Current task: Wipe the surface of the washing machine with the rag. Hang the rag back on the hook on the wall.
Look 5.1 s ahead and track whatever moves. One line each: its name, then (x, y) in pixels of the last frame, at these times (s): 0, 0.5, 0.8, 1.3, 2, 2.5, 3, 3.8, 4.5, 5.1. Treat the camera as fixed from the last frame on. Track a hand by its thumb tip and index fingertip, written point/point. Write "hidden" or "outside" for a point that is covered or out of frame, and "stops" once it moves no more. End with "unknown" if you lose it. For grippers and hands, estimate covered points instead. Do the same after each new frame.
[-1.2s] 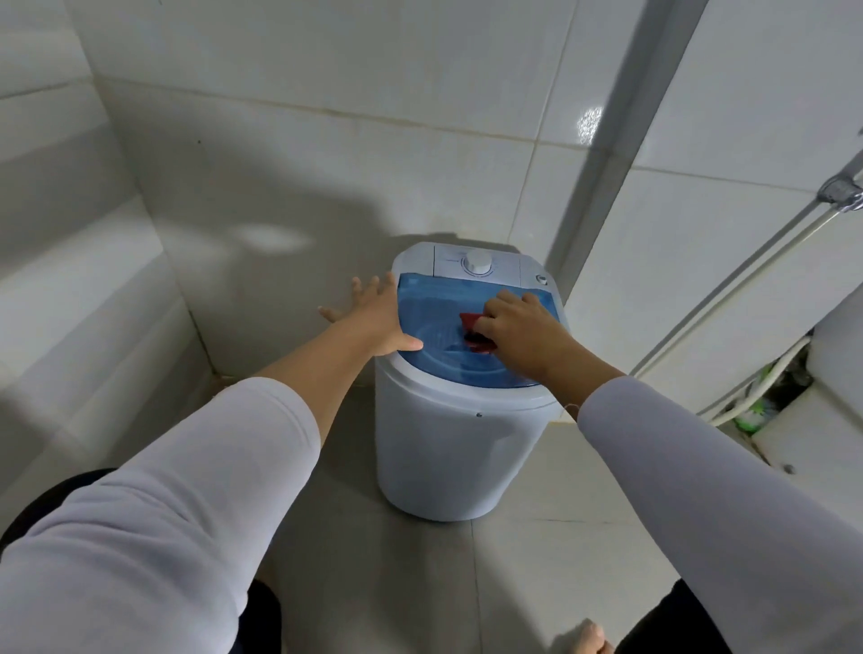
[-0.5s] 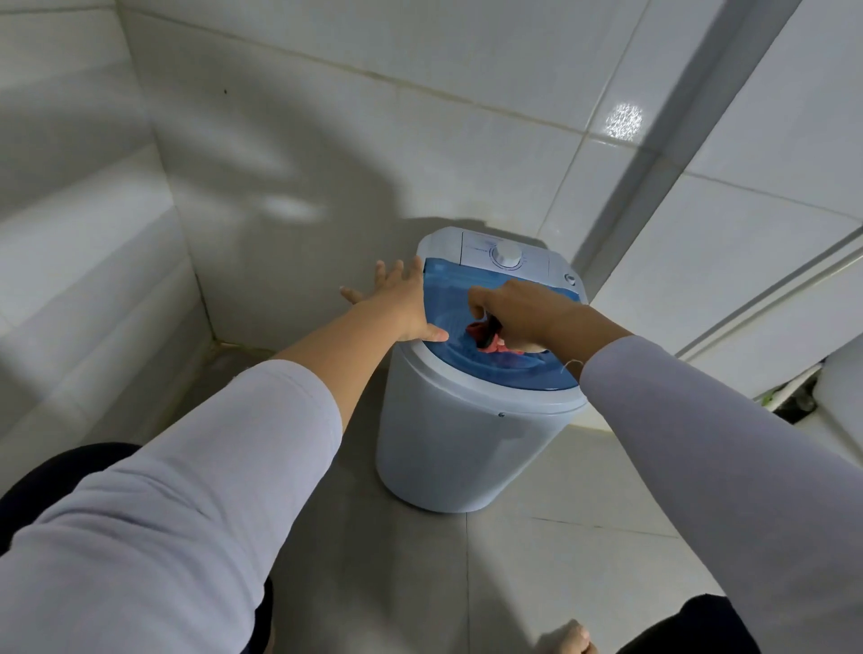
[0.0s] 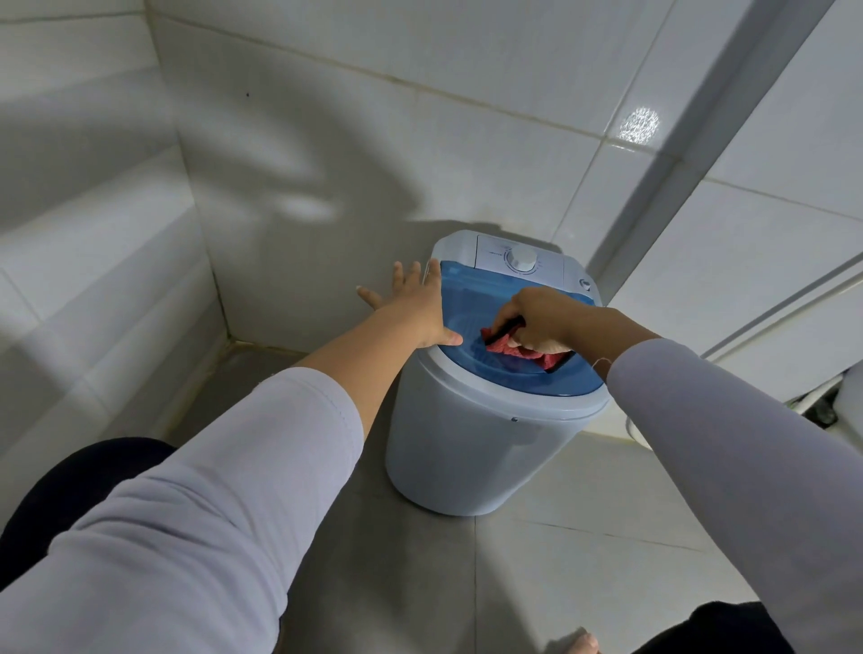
red rag with black trim: (520, 345) (530, 351) (535, 352) (579, 332) (565, 267) (554, 219) (569, 156) outside hidden outside
left hand: (459, 340)/(430, 258) (460, 339)/(431, 256) (460, 339)/(432, 256) (459, 336)/(442, 257) (574, 217)/(571, 221) (590, 139)/(589, 148) (603, 61)/(590, 93) outside unknown
right hand: (517, 329)/(487, 328) (521, 354)/(508, 347) (532, 351)/(521, 346) (586, 313)/(563, 296) (590, 241)/(605, 183) (642, 149)/(618, 146) (621, 79)/(623, 66) outside unknown

